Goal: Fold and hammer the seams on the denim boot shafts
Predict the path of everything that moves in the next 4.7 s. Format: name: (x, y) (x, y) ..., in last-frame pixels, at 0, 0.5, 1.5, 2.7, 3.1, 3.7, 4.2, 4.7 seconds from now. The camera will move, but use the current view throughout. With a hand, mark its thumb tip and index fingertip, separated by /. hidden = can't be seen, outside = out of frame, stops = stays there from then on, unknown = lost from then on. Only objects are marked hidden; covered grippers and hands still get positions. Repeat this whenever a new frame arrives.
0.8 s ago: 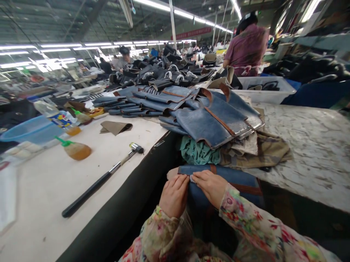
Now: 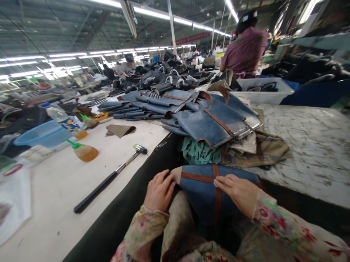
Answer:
black-handled mallet: (114, 175) (121, 170) (180, 195) (197, 189) (200, 201) (179, 190) (119, 169) (117, 167)
blue boot shaft with brown trim: (211, 191) (215, 192) (217, 192) (218, 187) (217, 191) (216, 189) (214, 190) (210, 189)
small white seam tool: (217, 183) (229, 189) (234, 190) (236, 188) (236, 191) (236, 190) (224, 187) (211, 186)
left hand: (170, 182)/(171, 173) (116, 182)/(112, 183) (167, 211)/(167, 214) (178, 210)/(179, 207) (179, 214)/(179, 212) (163, 210)/(164, 207) (108, 181)/(105, 182) unknown
right hand: (228, 188)/(214, 183) (239, 199)/(228, 188) (241, 198)/(230, 188) (245, 200)/(234, 188) (245, 200)/(234, 188) (244, 202)/(234, 189) (234, 194)/(223, 183) (220, 192)/(211, 179)

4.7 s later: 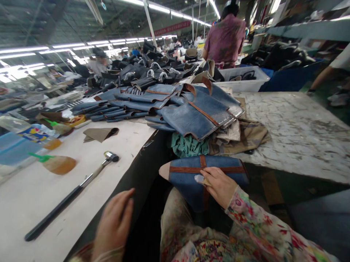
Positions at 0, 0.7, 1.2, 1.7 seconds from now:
blue boot shaft with brown trim: (200, 182) (205, 176) (205, 182) (203, 176)
small white seam tool: (200, 179) (222, 174) (248, 173) (245, 164)
right hand: (210, 184)/(200, 172) (230, 178)/(223, 169) (248, 177)/(242, 173) (235, 166)/(238, 170)

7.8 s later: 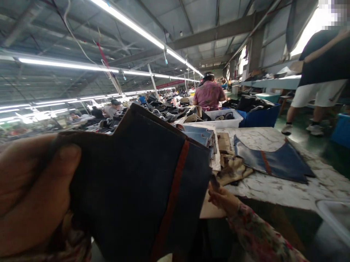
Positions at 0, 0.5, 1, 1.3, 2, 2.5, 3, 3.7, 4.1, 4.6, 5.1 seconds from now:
blue boot shaft with brown trim: hidden (159, 171) (180, 186) (187, 196) (191, 214) (195, 218) (200, 223) (187, 212) stops
small white seam tool: (214, 183) (207, 148) (205, 160) (230, 179) (200, 168) (222, 192) (222, 201) (231, 223) (232, 210) (223, 199) (218, 201)
right hand: (210, 188)/(205, 189) (196, 158)/(199, 157) (198, 169)/(203, 168) (227, 182)/(227, 182) (200, 172)/(202, 174) (224, 192)/(220, 189) (223, 204)/(224, 208) (235, 229)/(225, 211) (228, 211)/(225, 203) (228, 204)/(224, 193) (223, 208)/(218, 199)

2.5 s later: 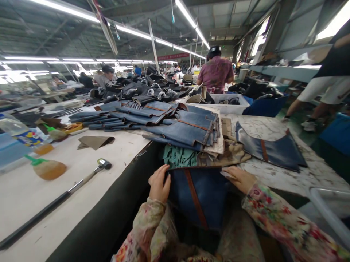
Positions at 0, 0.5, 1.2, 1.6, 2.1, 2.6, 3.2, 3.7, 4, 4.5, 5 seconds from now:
blue boot shaft with brown trim: (197, 195) (201, 200) (188, 189) (188, 188) (189, 187) (188, 187) (188, 186) (189, 190) (189, 190) (188, 189) (188, 186)
small white seam tool: (225, 174) (224, 182) (230, 202) (233, 191) (226, 180) (220, 182) (193, 179) (194, 182) (194, 183) (192, 179) (191, 179)
left hand: (169, 175)/(170, 167) (189, 181)/(192, 172) (207, 191)/(213, 182) (218, 189)/(222, 179) (223, 191)/(225, 182) (216, 190)/(218, 182) (188, 188)/(192, 179) (186, 189)/(187, 178) (184, 190)/(187, 180) (184, 185)/(186, 182) (183, 186)/(187, 186)
right hand: (228, 175)/(223, 171) (225, 185)/(224, 188) (233, 207)/(225, 191) (230, 191)/(226, 184) (231, 185)/(227, 175) (225, 189)/(220, 180) (198, 186)/(194, 178) (199, 187)/(194, 181) (198, 186)/(192, 182) (197, 182)/(191, 182) (194, 182)/(190, 186)

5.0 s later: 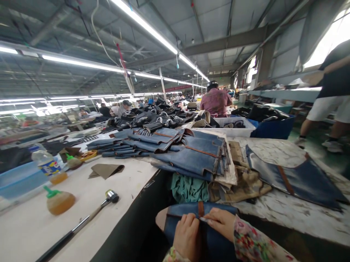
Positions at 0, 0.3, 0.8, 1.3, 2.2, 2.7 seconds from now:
blue boot shaft with brown trim: (201, 229) (201, 229) (202, 224) (199, 215) (199, 223) (199, 224)
small white seam tool: (204, 219) (203, 224) (205, 223) (202, 222) (197, 220) (184, 218)
left hand: (195, 228)/(200, 228) (196, 233)/(201, 228) (198, 233)/(203, 223) (199, 225)/(202, 220) (190, 229)/(195, 219) (180, 229)/(183, 217)

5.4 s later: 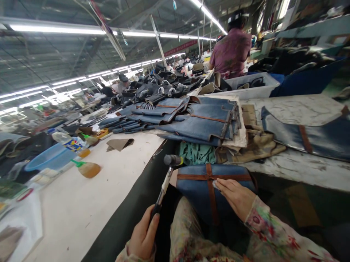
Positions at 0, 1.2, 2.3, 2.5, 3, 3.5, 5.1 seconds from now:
black-handled mallet: (161, 195) (185, 194) (198, 186) (213, 193) (117, 176) (104, 189) (104, 189)
small white seam tool: (216, 184) (223, 185) (233, 187) (234, 189) (213, 183) (209, 186) (215, 184)
left hand: (159, 215)/(159, 206) (175, 213)/(176, 205) (189, 205)/(189, 197) (201, 207)/(201, 203) (113, 189)/(111, 187) (145, 204)/(148, 193) (186, 182)/(193, 174)
right hand: (224, 192)/(213, 184) (233, 193)/(222, 184) (243, 197)/(231, 186) (243, 199)/(232, 187) (224, 188)/(214, 179) (211, 192)/(209, 181) (217, 195)/(215, 176)

